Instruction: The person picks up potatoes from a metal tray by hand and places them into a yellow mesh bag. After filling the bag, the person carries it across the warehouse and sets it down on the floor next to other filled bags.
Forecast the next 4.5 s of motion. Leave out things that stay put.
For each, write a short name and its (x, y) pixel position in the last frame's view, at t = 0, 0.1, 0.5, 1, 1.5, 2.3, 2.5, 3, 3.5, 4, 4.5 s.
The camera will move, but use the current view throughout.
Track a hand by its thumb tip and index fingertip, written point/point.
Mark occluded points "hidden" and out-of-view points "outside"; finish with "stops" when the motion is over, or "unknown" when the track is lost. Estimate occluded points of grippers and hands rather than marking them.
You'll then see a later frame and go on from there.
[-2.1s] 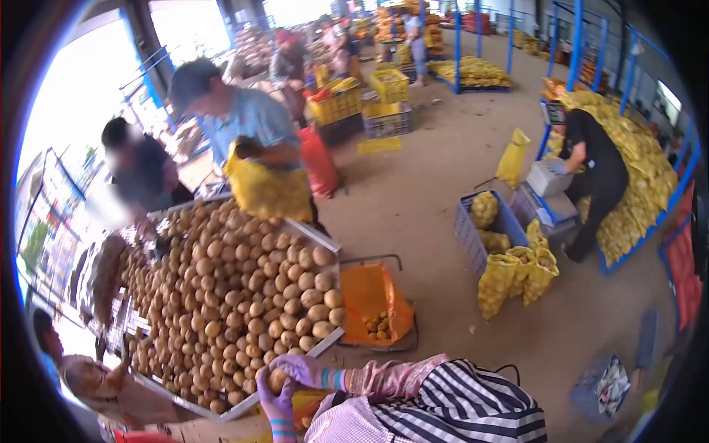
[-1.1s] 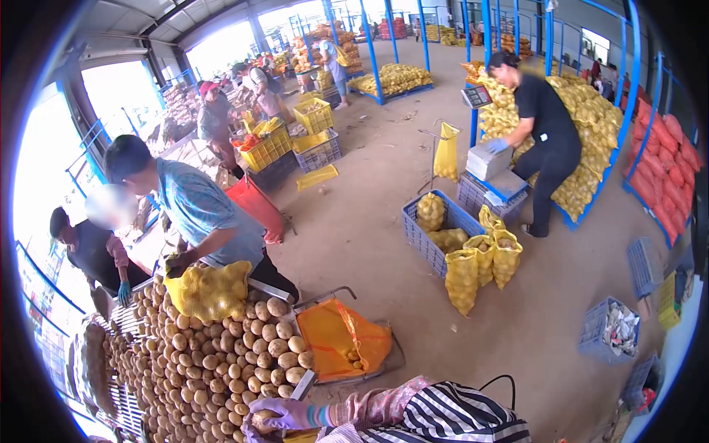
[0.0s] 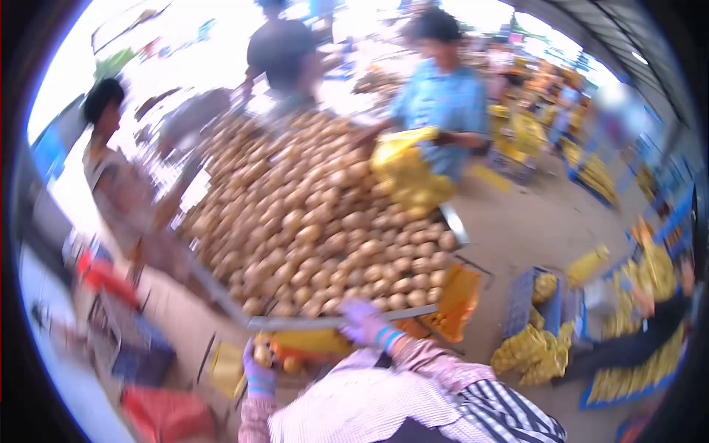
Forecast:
potato: (263, 354) (243, 368) (225, 372) hidden hidden hidden hidden hidden hidden hidden hidden
handful of potatoes: hidden hidden hidden hidden hidden (297, 220) (303, 222) (341, 266) (303, 275) (283, 293) (284, 298)
left hand: (251, 340)/(259, 338) (228, 357)/(235, 354) (212, 368)/(212, 367) (265, 283)/(247, 262) (284, 277)/(284, 259) (295, 231)/(298, 209) (303, 233)/(303, 212) (343, 280)/(344, 254) (294, 259)/(318, 256) (271, 280)/(292, 277) (269, 287)/(289, 282)
right hand: (343, 328)/(339, 309) (354, 322)/(352, 306) (365, 305)/(364, 296) (369, 302)/(367, 296) (366, 299)/(368, 294) (366, 297)/(368, 293) (366, 298)/(368, 293) (366, 298)/(368, 293) (365, 297)/(367, 295) (361, 245)/(366, 230) (329, 240)/(329, 222)

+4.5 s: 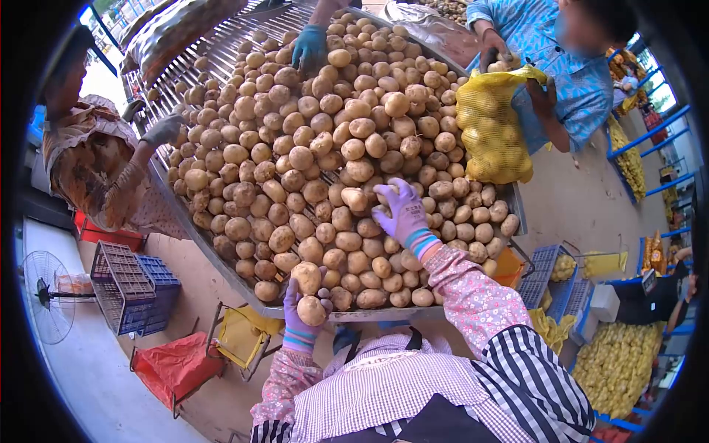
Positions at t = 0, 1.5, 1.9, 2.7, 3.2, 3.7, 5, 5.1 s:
handful of potatoes: (309, 293) (303, 299) (257, 333) hidden hidden hidden hidden hidden
handful of potatoes: hidden hidden hidden (314, 238) (297, 242) (384, 272) (309, 300) (283, 315)
left hand: (289, 279)/(315, 268) (275, 291)/(301, 272) (230, 333)/(246, 311) (243, 346)/(253, 338) (296, 307)/(288, 293) (345, 290)/(339, 260) (292, 305)/(311, 286) (262, 315)/(291, 299)
right hand: (374, 213)/(377, 188) (334, 257)/(331, 243) (288, 252)/(285, 239) (308, 254)/(304, 229) (300, 256)/(308, 229) (388, 257)/(368, 263) (303, 304)/(310, 265) (277, 331)/(272, 292)

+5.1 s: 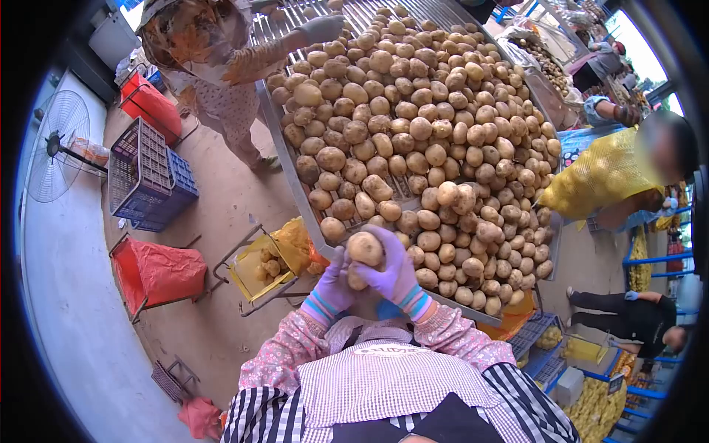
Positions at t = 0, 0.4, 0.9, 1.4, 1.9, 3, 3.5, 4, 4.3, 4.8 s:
handful of potatoes: (362, 257) (247, 277) hidden hidden hidden hidden hidden hidden hidden hidden
potato: hidden hidden hidden hidden hidden hidden hidden hidden (541, 270) (515, 276)
left hand: (338, 248)/(369, 246) (232, 274)/(254, 262) (238, 270)/(240, 266) (256, 248)/(262, 241) (249, 257)/(257, 250) (347, 293)/(346, 279) (424, 287)/(425, 278) (432, 300)/(432, 291) (459, 289)/(459, 282) (514, 284)/(509, 275)
right hand: (355, 269)/(368, 229) (259, 296)/(249, 262) (381, 251)/(386, 226) (465, 268)/(474, 254) (505, 276)/(524, 267) (540, 275)/(550, 262) (534, 263)/(546, 245) (531, 276)/(540, 263) (535, 274)/(543, 263) (530, 279)/(522, 264)

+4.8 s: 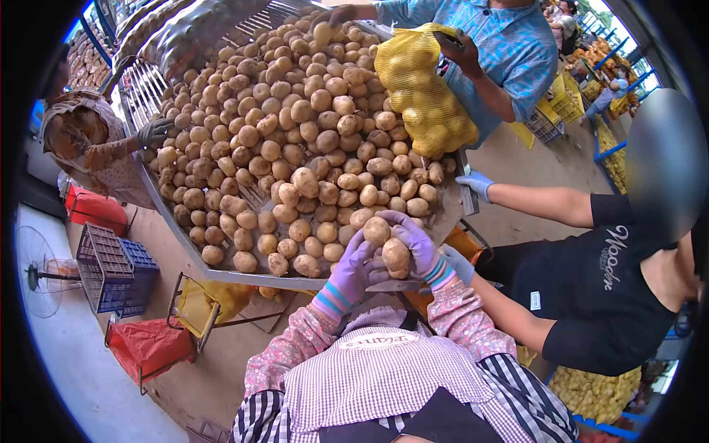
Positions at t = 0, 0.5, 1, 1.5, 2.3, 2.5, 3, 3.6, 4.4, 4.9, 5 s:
potato: (377, 231) (333, 232) (289, 241) (279, 262) (279, 272) (279, 271) (278, 272) (263, 269) (274, 249) (287, 245) (289, 244)
potato: (395, 256) (364, 240) hidden hidden hidden hidden hidden hidden hidden hidden hidden
left hand: (368, 243)/(377, 232) (317, 240)/(339, 229) (281, 253)/(294, 233) (261, 254)/(273, 242) (268, 263)/(270, 248) (274, 265)/(272, 248) (276, 265)/(269, 248) (253, 261)/(256, 246) (285, 249)/(272, 227) (303, 245)/(291, 224) (303, 244)/(292, 222)
right hand: (398, 228)/(382, 215) (377, 229)/(365, 224) (355, 192)/(362, 166) (377, 232)/(377, 217) (350, 225)/(346, 205) (381, 231)/(387, 212) (353, 158)/(364, 130) (377, 215)/(381, 203) (348, 189)/(354, 177) (298, 140)/(302, 118) (298, 151)/(302, 130)

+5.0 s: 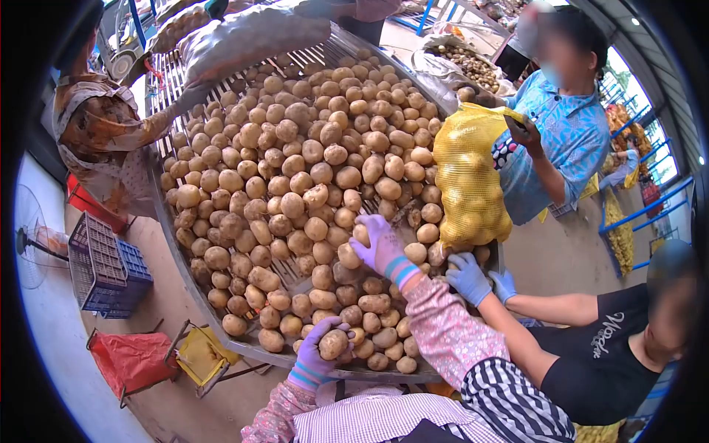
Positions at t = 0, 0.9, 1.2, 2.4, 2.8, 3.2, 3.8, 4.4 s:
potato: (333, 344) (329, 350) (309, 350) (308, 357) (327, 371) (337, 390) (247, 415) hidden
potato: (361, 234) (343, 323) (321, 323) (321, 331) (339, 344) (343, 363) (235, 394) hidden
handful of potatoes: hidden (377, 197) (388, 193) (341, 190) (374, 244) (402, 297) (256, 410) hidden
left hand: (348, 346)/(339, 323) (325, 325)/(346, 314) (304, 323)/(325, 311) (315, 343)/(321, 320) (324, 346)/(338, 333) (345, 383)/(337, 361) (223, 400)/(237, 391) (190, 383)/(199, 376)
right hand: (351, 242)/(359, 218) (374, 205)/(380, 183) (378, 198)/(389, 181) (322, 198)/(333, 174) (370, 274)/(370, 243) (396, 317)/(406, 285) (248, 415)/(242, 401) (215, 380)/(223, 365)

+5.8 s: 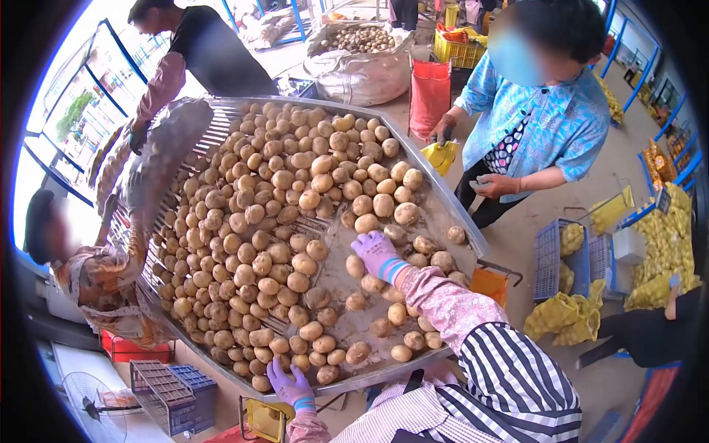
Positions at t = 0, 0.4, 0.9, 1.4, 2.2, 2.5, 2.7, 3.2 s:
handful of potatoes: hidden hidden (354, 207) (344, 213) (385, 317) (387, 324) (360, 346) (247, 423)
right hand: (363, 257)/(358, 248) (379, 201)/(381, 194) (350, 215)/(355, 197) (344, 223)/(344, 204) (388, 333)/(380, 312) (386, 336)/(379, 312) (344, 349)/(343, 325) (233, 414)/(237, 418)

